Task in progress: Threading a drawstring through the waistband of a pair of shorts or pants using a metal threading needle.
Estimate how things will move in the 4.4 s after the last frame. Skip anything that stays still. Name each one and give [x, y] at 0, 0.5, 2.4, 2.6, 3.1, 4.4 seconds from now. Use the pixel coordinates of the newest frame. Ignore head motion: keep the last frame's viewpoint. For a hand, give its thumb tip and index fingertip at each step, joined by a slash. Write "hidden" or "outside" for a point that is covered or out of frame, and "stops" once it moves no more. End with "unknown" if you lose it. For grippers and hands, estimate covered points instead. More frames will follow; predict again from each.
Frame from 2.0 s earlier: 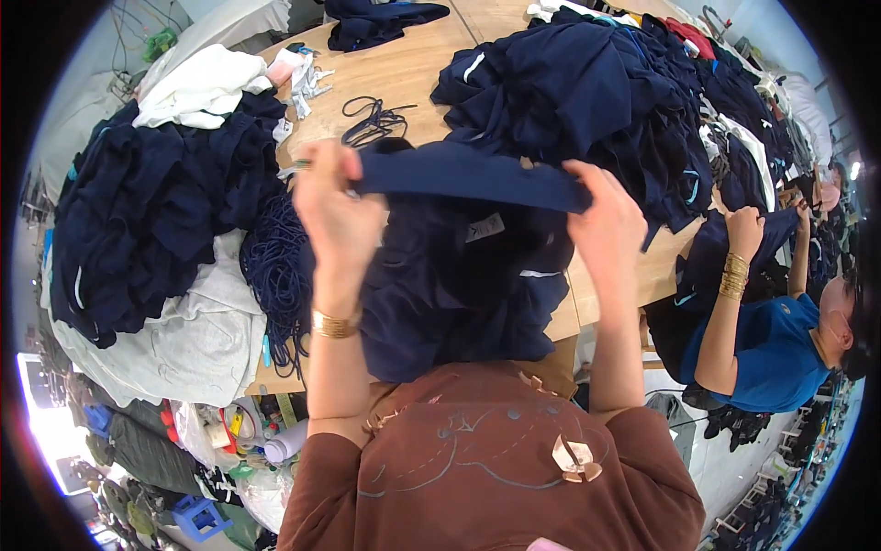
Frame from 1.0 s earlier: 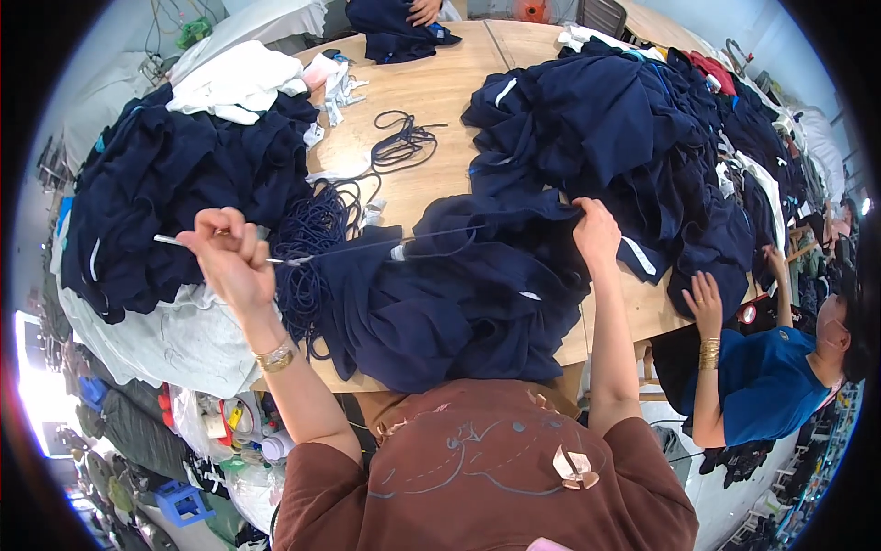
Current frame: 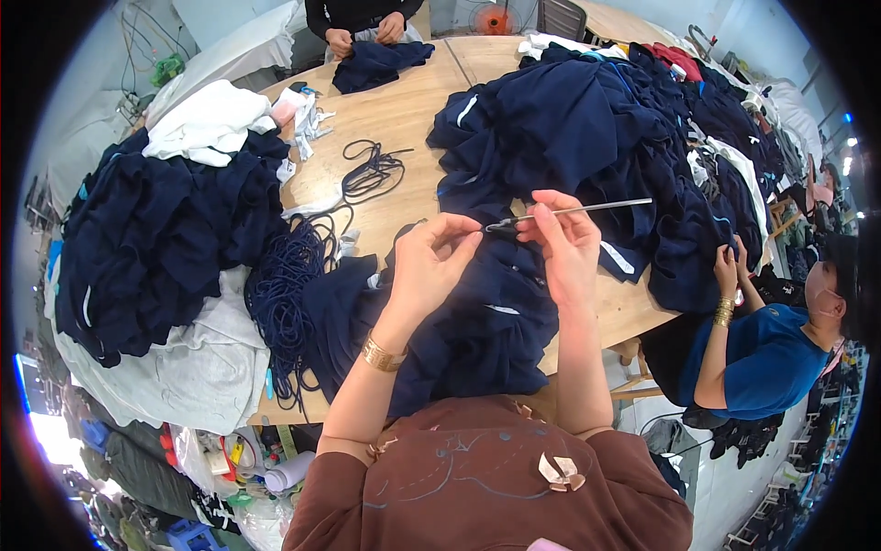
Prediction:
metal threading needle: [573, 211] [567, 224] [533, 287] [538, 315] hidden hidden
navy shorts: [482, 262] [482, 262] [482, 262] [481, 261] [572, 249] hidden
navy drawstring: [490, 229] [489, 220] [560, 198] hidden hidden hidden
left hand: [479, 236]/[476, 228] [475, 233]/[477, 223] [558, 195]/[559, 198] [507, 238]/[506, 219] [451, 111]/[457, 115] [358, 252]/[346, 243]
right hand: [541, 207]/[535, 194] [533, 217]/[531, 205] [527, 286]/[537, 279] [535, 332]/[542, 330] [661, 302]/[683, 286] [797, 419]/[824, 414]

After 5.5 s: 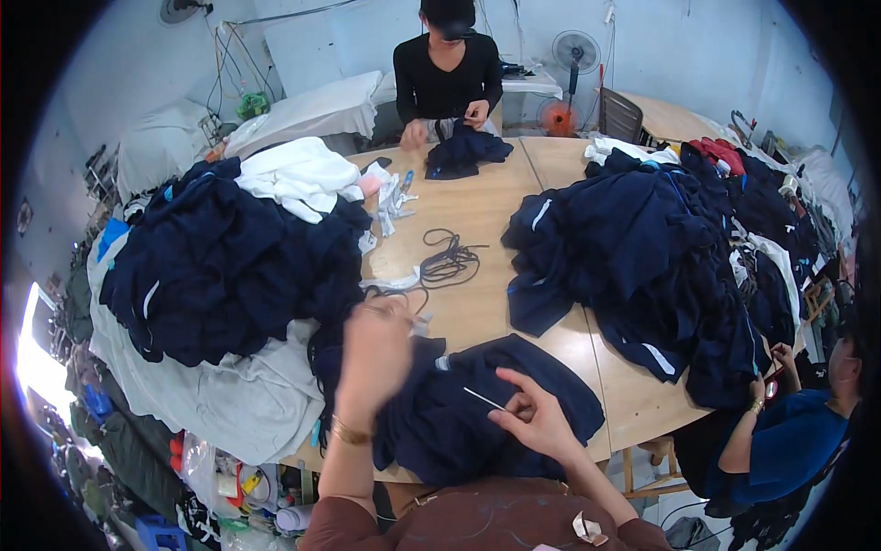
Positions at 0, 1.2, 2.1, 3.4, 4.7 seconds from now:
metal threading needle: [501, 406] [517, 379] [502, 381] [605, 383] [594, 398]
navy drawstring: [392, 303] [606, 366] [619, 378] [588, 369] [601, 378]
left hand: [409, 331]/[419, 313] [463, 379]/[448, 392] [470, 388]/[467, 387] [533, 416]/[533, 385] [528, 415]/[528, 403]
right hand: [494, 419]/[501, 375] [508, 397]/[510, 392] [491, 396]/[497, 400] [614, 373]/[585, 386] [577, 395]/[573, 381]

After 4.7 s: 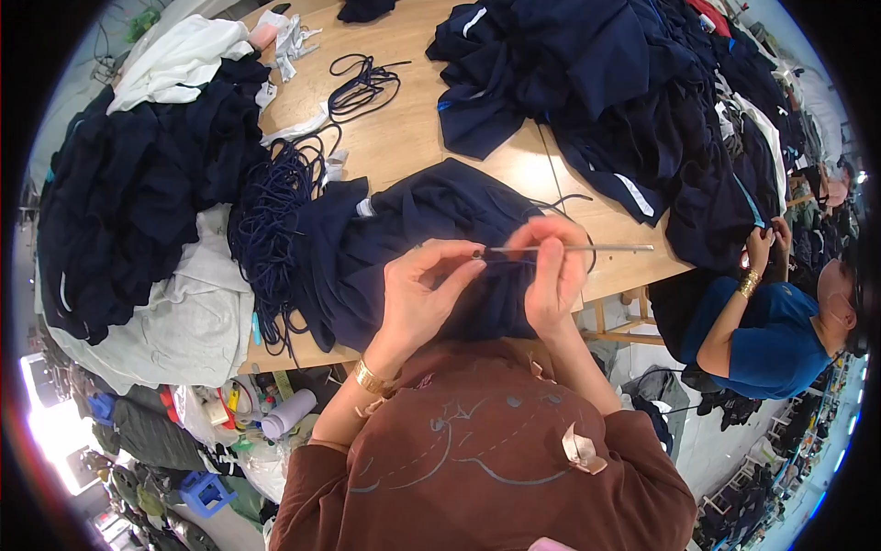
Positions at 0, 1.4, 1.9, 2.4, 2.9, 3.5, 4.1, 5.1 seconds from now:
metal threading needle: [567, 248] [547, 180] [658, 175] [577, 177] [529, 166] [577, 161] [467, 200] [695, 177]
navy shorts with blue tag: hidden [315, 219] [275, 236] stops
navy shorts with turquoise stripe: hidden [464, 250] [431, 251] [444, 281] [453, 272] [439, 245] [431, 265] [465, 259]
navy drawstring: [575, 220] [582, 198] [583, 228] [583, 250] [587, 198] [558, 207] [570, 212] [590, 225]
left hand: [479, 268]/[477, 252] [370, 271]/[340, 230] [258, 249]/[230, 218] [363, 240]/[354, 238] [427, 220]/[411, 209] [369, 169]/[359, 174] [402, 243]/[406, 277] [482, 215]/[477, 205]
right hand: [543, 244]/[536, 224] [519, 213]/[520, 198] [612, 187]/[619, 164] [579, 193]/[580, 181] [525, 203]/[530, 184] [566, 187]/[569, 172] [463, 219]/[475, 200] [663, 215]/[648, 166]

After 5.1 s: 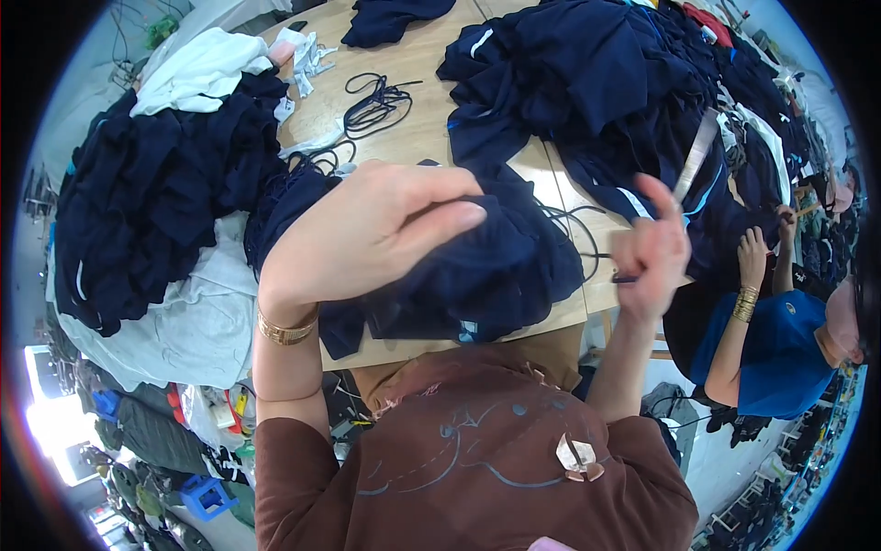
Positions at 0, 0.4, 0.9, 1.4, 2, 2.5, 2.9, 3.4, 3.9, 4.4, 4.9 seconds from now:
metal threading needle: [684, 182] [498, 180] [558, 176] [537, 175] [726, 202] [666, 158] [493, 209] [513, 185] [447, 205] [461, 204] [397, 209]
navy shorts with turquoise stripe: [461, 262] [427, 264] [457, 270] [454, 269] [447, 252] [438, 244] [436, 270] [454, 258] [433, 252] [437, 256] [442, 261]
navy drawstring: [585, 234] [586, 213] [567, 302] [587, 212] [606, 259] [590, 246] [577, 235] [584, 228] [583, 239] [587, 238] [580, 235]
left hand: [475, 221]/[473, 213] [382, 249]/[357, 212] [418, 217]/[396, 223] [394, 197]/[390, 222] [329, 225]/[319, 216] [311, 235]/[303, 238] [372, 229]/[361, 250] [389, 219]/[377, 218] [453, 261]/[451, 257] [468, 310]/[445, 331] [458, 334]/[426, 339]
right hand: [653, 221]/[639, 175] [516, 238]/[517, 222] [542, 210]/[548, 214] [526, 207]/[531, 213] [691, 187]/[687, 195] [625, 167]/[622, 166] [489, 231]/[505, 204] [505, 200]/[523, 186] [459, 228]/[461, 224] [462, 225]/[472, 195] [421, 238]/[408, 209]

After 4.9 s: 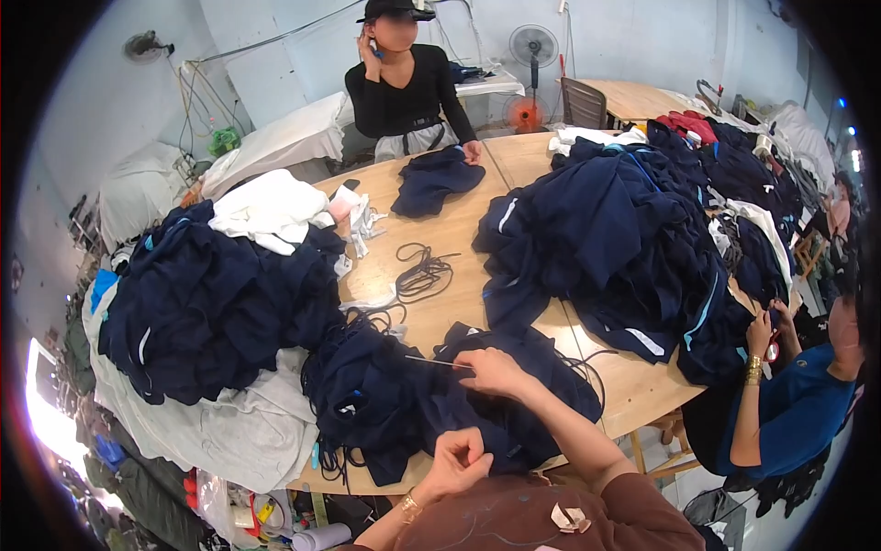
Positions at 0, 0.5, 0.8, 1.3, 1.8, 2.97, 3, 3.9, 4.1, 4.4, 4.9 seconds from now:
metal threading needle: [446, 364] [464, 292] [667, 245] [532, 365] [578, 329] [557, 312] [558, 311] [521, 303] [544, 288] [577, 265] [609, 259]
navy shorts with turquoise stripe: [482, 406] [500, 398] [538, 373] [494, 413] [503, 407] [492, 399] [492, 398] [491, 399] [490, 402] [506, 392] [502, 385]
navy drawstring: [596, 375] [613, 371] [608, 377] [602, 386] [594, 426] [593, 398] [594, 397] [595, 355] [583, 374] [585, 370] [596, 366]
left hand: [496, 458]/[470, 462] [422, 401]/[403, 386] [323, 352]/[307, 344] [400, 414]/[397, 395] [468, 387]/[456, 388] [432, 346]/[418, 363] [431, 343]/[414, 363] [463, 330]/[452, 350] [491, 353]/[478, 358] [461, 387]/[453, 376] [434, 363]/[439, 356]
right hand: [465, 387]/[455, 363] [490, 326]/[488, 318] [621, 296]/[628, 296] [530, 387]/[537, 388] [574, 358]/[582, 359] [569, 319]/[573, 339] [569, 319]/[572, 338] [531, 312]/[521, 329] [498, 317]/[501, 338] [579, 274]/[575, 297] [610, 271]/[607, 295]

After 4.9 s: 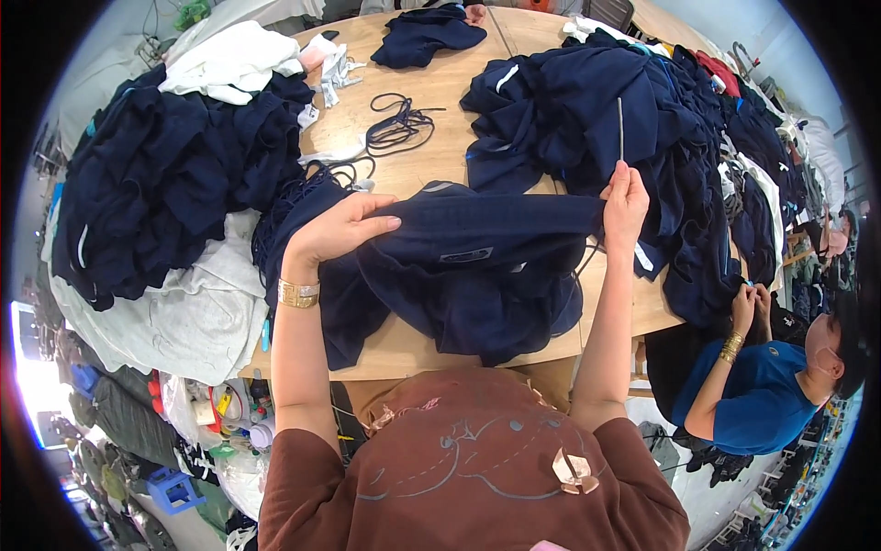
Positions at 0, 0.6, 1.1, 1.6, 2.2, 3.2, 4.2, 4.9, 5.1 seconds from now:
metal threading needle: [622, 149] [467, 116] [495, 284] [587, 197] [521, 227] [546, 202] [488, 224] [517, 224] [539, 254]
navy shorts with turquoise stripe: [475, 262] [470, 279] [436, 238] [437, 258] [445, 266] [459, 261] [442, 261] [470, 259] [476, 268]
navy drawstring: [585, 262] [592, 249] [585, 287] [582, 297] [588, 294] [586, 314] [572, 266] [589, 279] [608, 307]
left hand: [399, 226]/[405, 218] [492, 231]/[494, 156] [364, 144]/[359, 133] [362, 308]/[338, 289] [438, 284]/[435, 259] [413, 207]/[406, 218] [408, 215]/[386, 216] [393, 248]/[389, 216] [356, 250]/[364, 239]
right hand: [622, 161]/[611, 186] [503, 144]/[498, 155] [517, 297]/[520, 298] [597, 215]/[588, 223] [512, 243]/[532, 228] [548, 224]/[552, 229] [500, 225]/[528, 245] [553, 236]/[582, 246] [598, 263]/[620, 276]

